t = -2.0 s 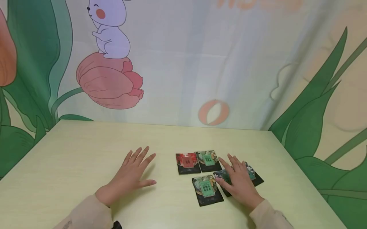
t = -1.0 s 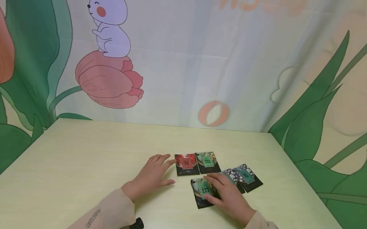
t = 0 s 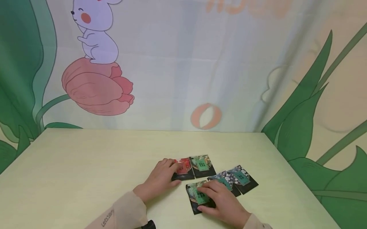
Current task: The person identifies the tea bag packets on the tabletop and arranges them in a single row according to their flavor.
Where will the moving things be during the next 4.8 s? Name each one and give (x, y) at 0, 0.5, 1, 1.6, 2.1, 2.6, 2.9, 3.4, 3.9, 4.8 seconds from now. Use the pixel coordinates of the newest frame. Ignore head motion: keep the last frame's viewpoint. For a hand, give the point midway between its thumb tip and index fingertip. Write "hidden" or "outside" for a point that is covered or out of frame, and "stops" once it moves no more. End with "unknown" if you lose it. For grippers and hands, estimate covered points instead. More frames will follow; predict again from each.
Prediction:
red and black tea packet: (182, 169) (182, 169) (180, 171) (175, 173) (170, 177) (162, 184) (158, 188) (149, 195) (142, 200) (142, 200)
green and black tea packet: (201, 197) (201, 197) (201, 197) (201, 197) (201, 197) (201, 197) (201, 197) (201, 197) (201, 197) (193, 197)
left hand: (181, 170) (180, 170) (179, 171) (175, 173) (169, 177) (163, 183) (159, 187) (150, 193) (142, 201) (141, 201)
right hand: (195, 191) (195, 193) (195, 192) (196, 193) (195, 192) (196, 193) (195, 193) (195, 192) (195, 195) (187, 193)

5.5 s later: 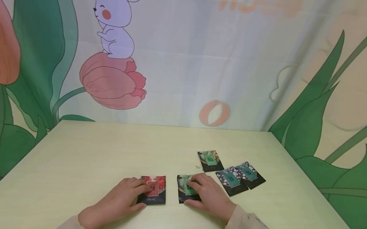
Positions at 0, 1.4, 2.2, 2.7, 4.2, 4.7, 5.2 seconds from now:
green and black tea packet: (191, 189) (179, 189) stops
green and black tea packet: (210, 161) (210, 161) (211, 161) (210, 161) (202, 168) (202, 174) (203, 179)
right hand: (185, 186) (175, 186) (201, 163) (207, 162) (197, 169) (199, 175) (199, 180)

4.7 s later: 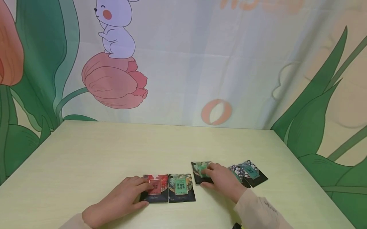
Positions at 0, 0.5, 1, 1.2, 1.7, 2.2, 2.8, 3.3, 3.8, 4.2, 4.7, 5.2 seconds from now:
green and black tea packet: (204, 172) (205, 177) (205, 182) (205, 184) stops
right hand: (200, 173) (201, 178) (201, 183) (201, 185) (200, 187) (200, 187) (199, 185) (201, 183) (215, 176) (226, 178) stops

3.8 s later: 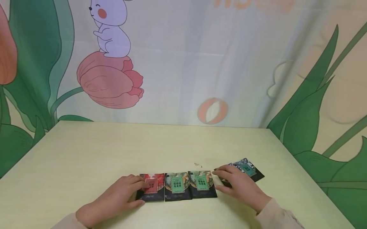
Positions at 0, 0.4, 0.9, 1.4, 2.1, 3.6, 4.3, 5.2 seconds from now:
right hand: (212, 174) (223, 176) (225, 177) (223, 179) (221, 181) (218, 181) (224, 174) (238, 167)

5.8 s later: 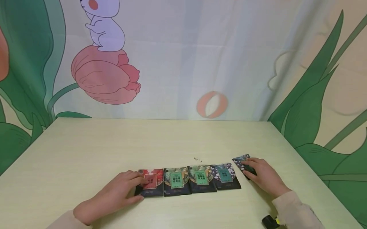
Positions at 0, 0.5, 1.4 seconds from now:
blue floral tea packet: (247, 167) (247, 170) (247, 174)

